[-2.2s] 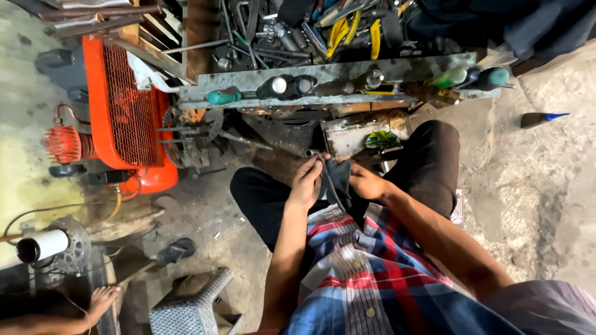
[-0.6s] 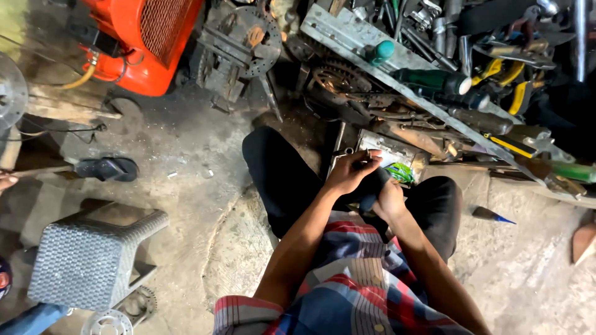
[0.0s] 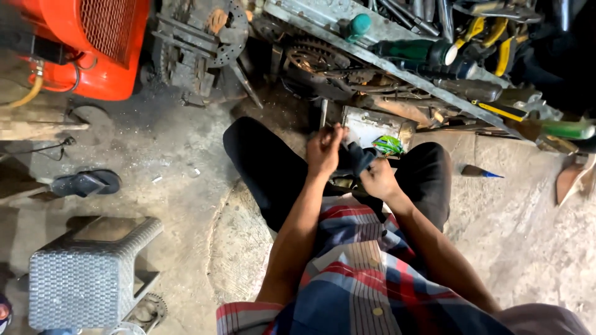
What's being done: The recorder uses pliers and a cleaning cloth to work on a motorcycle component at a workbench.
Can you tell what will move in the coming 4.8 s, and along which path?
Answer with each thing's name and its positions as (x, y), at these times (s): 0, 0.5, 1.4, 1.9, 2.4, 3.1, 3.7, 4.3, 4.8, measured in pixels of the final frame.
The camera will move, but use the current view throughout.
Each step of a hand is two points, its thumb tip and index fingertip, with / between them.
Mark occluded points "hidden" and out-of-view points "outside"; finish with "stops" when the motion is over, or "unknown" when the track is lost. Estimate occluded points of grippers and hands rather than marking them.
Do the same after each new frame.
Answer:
metal pliers: (339, 136) (338, 141) (325, 128) (341, 125) (360, 121) (367, 79) (389, 105) (357, 136) (363, 125)
dark cleaning cloth: (355, 159) (388, 162) (324, 135) hidden hidden (366, 130) (396, 118) (378, 123) (363, 133)
left hand: (341, 129)/(342, 129) (322, 122)/(325, 117) (321, 116)/(330, 116) (318, 97)/(326, 93) (365, 111)/(372, 111) (372, 99)/(385, 106) (380, 125)/(369, 126) (352, 138)/(358, 147) (356, 135)/(347, 149)
right hand: (360, 165)/(357, 164) (391, 158)/(385, 154) (335, 133)/(333, 125) unknown

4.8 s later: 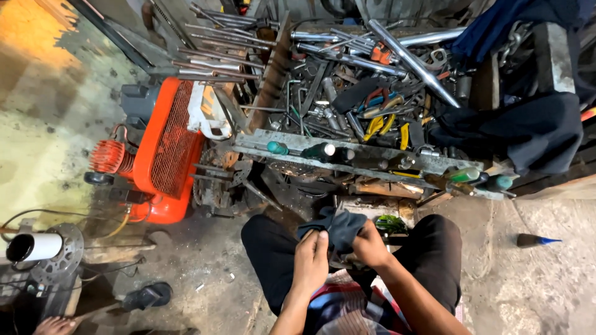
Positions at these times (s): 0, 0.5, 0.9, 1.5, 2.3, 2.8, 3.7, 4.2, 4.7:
metal pliers: (331, 224) (332, 215) (332, 232) (336, 229) (308, 216) (320, 227) (317, 232) (324, 239) (329, 234)
dark cleaning cloth: (339, 230) (338, 243) (352, 251) (358, 230) (345, 232) (349, 214) (342, 233) (351, 235) (352, 249)
left hand: (322, 232)/(324, 244) (318, 227)/(315, 241) (330, 235)/(326, 249) (332, 237)/(330, 251) (301, 232)/(308, 249) (336, 246)/(323, 252) (305, 234)/(310, 258) (314, 239)/(321, 262) (317, 234)/(318, 258)
right hand: (340, 234)/(335, 232) (351, 225)/(333, 230) (364, 228)/(342, 236) (351, 238)/(347, 236) (348, 237)/(343, 231) (356, 223)/(347, 224) (324, 248)/(323, 241) (332, 252)/(333, 248) (335, 252)/(328, 248)

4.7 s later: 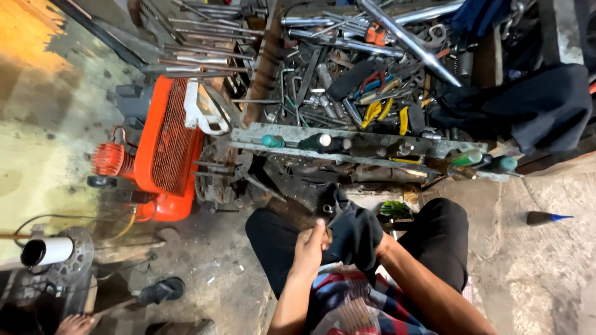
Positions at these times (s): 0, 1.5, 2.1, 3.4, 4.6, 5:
metal pliers: (331, 221) (319, 210) (313, 208) (347, 250) (334, 230) (340, 237)
dark cleaning cloth: (355, 234) (355, 238) (368, 220) (365, 215) (352, 219) (355, 219)
left hand: (319, 221)/(321, 245) (307, 219)/(311, 240) (296, 215)/(308, 233) (343, 251)/(352, 265) (346, 234)/(329, 237) (346, 238)/(342, 246)
right hand: (338, 238)/(331, 235) (348, 235)/(335, 220) (358, 228)/(355, 226) (349, 229)/(350, 220) (337, 238)/(336, 223) (340, 230)/(332, 215)

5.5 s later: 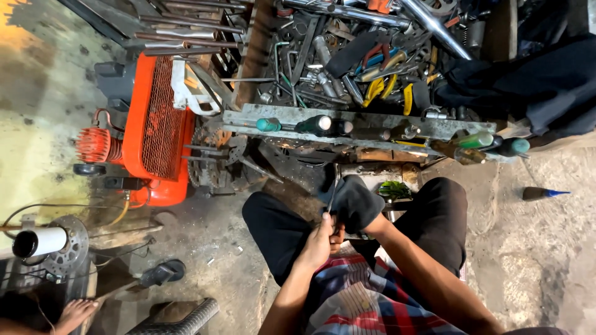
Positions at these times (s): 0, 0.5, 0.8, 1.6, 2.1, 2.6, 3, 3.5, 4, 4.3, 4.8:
metal pliers: (331, 205) (332, 192) (336, 185) (338, 189) (332, 198) (323, 207) (318, 209) (317, 208) (322, 210) (322, 211) (318, 208)
dark cleaning cloth: (355, 203) (352, 204) (353, 205) (363, 195) (358, 195) (358, 193) (362, 193) (362, 191) (364, 191) (362, 190) (363, 203)
left hand: (325, 214)/(342, 231) (321, 207)/(339, 219) (313, 196)/(317, 201) (314, 199)/(322, 206) (343, 218)/(328, 209) (325, 209)/(321, 215) (321, 210)/(311, 215) (321, 211)/(314, 221) (325, 212)/(316, 215) (324, 213)/(316, 217) (319, 214)/(321, 215)
right hand: (341, 214)/(339, 206) (341, 216)/(339, 218) (347, 194)/(334, 201) (346, 188)/(347, 187) (343, 200)/(338, 194) (348, 207)/(347, 191) (346, 205)/(344, 197) (338, 201)/(336, 190) (347, 199)/(340, 185) (340, 194)/(341, 175) (331, 204)/(341, 184)

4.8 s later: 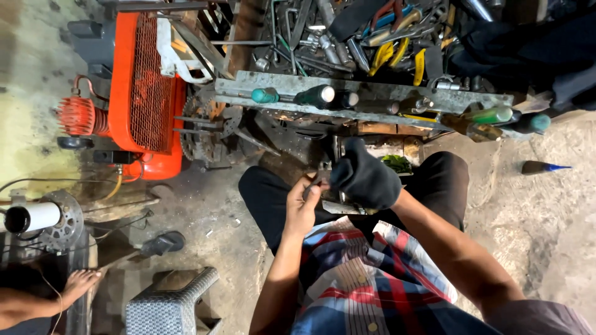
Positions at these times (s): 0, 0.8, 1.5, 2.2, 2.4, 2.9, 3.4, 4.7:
metal pliers: (318, 181) (326, 185) (331, 188) (322, 176) (319, 171) (323, 171) (328, 174) (329, 176)
dark cleaning cloth: (366, 177) (366, 171) (357, 170) (356, 176) (355, 178) (366, 169) (354, 177) (355, 175)
left hand: (319, 187)/(321, 189) (339, 190)/(323, 182) (325, 193)/(344, 203) (319, 178)/(320, 182) (319, 176)/(321, 181) (315, 174)/(322, 184) (326, 178)/(332, 185) (332, 185)/(333, 192)
right hand: (332, 177)/(343, 157) (339, 163)/(344, 153) (340, 170)/(340, 163) (340, 174)/(343, 166) (337, 174)/(343, 168) (343, 162)/(352, 153) (336, 172)/(337, 172) (331, 184)/(334, 164)

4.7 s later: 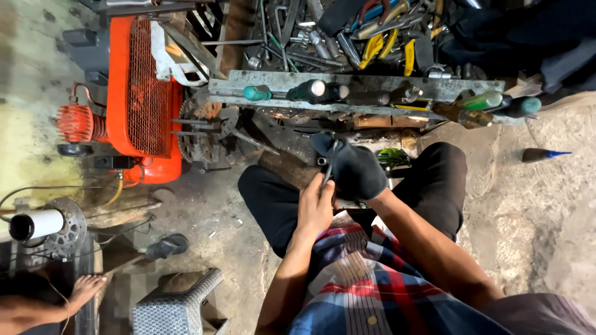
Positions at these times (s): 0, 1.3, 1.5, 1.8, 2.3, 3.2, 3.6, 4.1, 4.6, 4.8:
metal pliers: (328, 171) (330, 180) (325, 179) (324, 178) (321, 178) (337, 192) (344, 191) (338, 208) (337, 210) (342, 211)
dark cleaning cloth: (354, 168) (361, 162) (354, 163) (360, 163) (359, 163) (366, 170) (376, 166) (363, 173) (371, 174) (377, 174)
left hand: (331, 180)/(332, 187) (321, 184)/(334, 187) (315, 185)/(329, 187) (315, 185)/(320, 184) (318, 188)/(320, 186) (314, 191)/(325, 196) (319, 194)/(330, 194) (321, 194)/(325, 209) (320, 196)/(320, 214) (329, 199)/(331, 215)
right hand: (330, 179)/(332, 158) (344, 162)/(335, 155) (333, 173)/(328, 157) (344, 167)/(340, 154) (342, 164)/(336, 158) (348, 181)/(342, 162) (354, 171)/(352, 163) (348, 185)/(337, 164) (352, 176)/(340, 169) (355, 167)/(345, 166)

